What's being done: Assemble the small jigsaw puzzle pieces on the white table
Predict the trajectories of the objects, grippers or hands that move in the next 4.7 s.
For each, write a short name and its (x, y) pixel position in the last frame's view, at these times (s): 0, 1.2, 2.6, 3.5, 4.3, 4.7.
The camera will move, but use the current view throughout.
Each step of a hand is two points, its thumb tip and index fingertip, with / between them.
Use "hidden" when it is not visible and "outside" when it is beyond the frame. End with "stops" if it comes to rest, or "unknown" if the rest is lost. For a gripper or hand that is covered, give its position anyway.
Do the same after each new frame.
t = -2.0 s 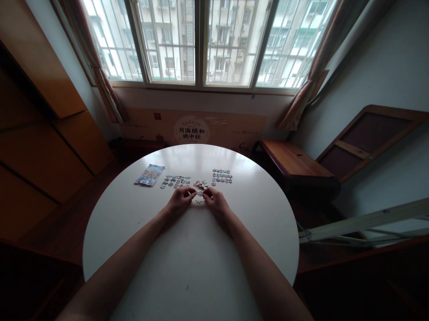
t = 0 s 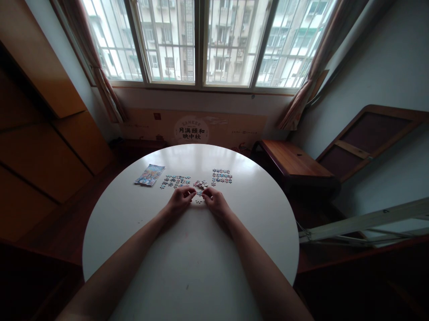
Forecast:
small jigsaw puzzle piece: (200, 192) (201, 192) (221, 188) (218, 185) stops
right hand: (203, 196)/(202, 196) (204, 193)/(202, 194) (222, 188)/(222, 191) (214, 190)/(215, 188) (215, 189)/(216, 186) (215, 188)/(216, 184)

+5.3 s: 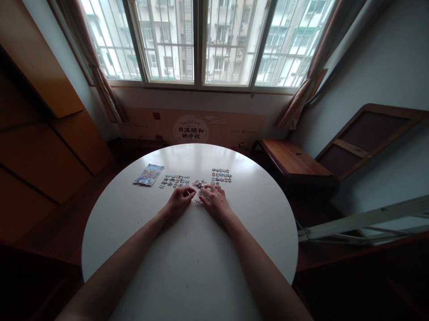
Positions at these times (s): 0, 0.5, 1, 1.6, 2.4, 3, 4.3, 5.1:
small jigsaw puzzle piece: hidden (204, 186) (202, 191) (201, 194) (199, 202) (202, 190) stops
right hand: (200, 197)/(200, 190) (204, 192)/(203, 186) (206, 188)/(204, 193) (204, 190)/(203, 196) (201, 205)/(202, 206) (205, 190)/(203, 192) (203, 192)/(202, 192) (203, 193)/(202, 193)

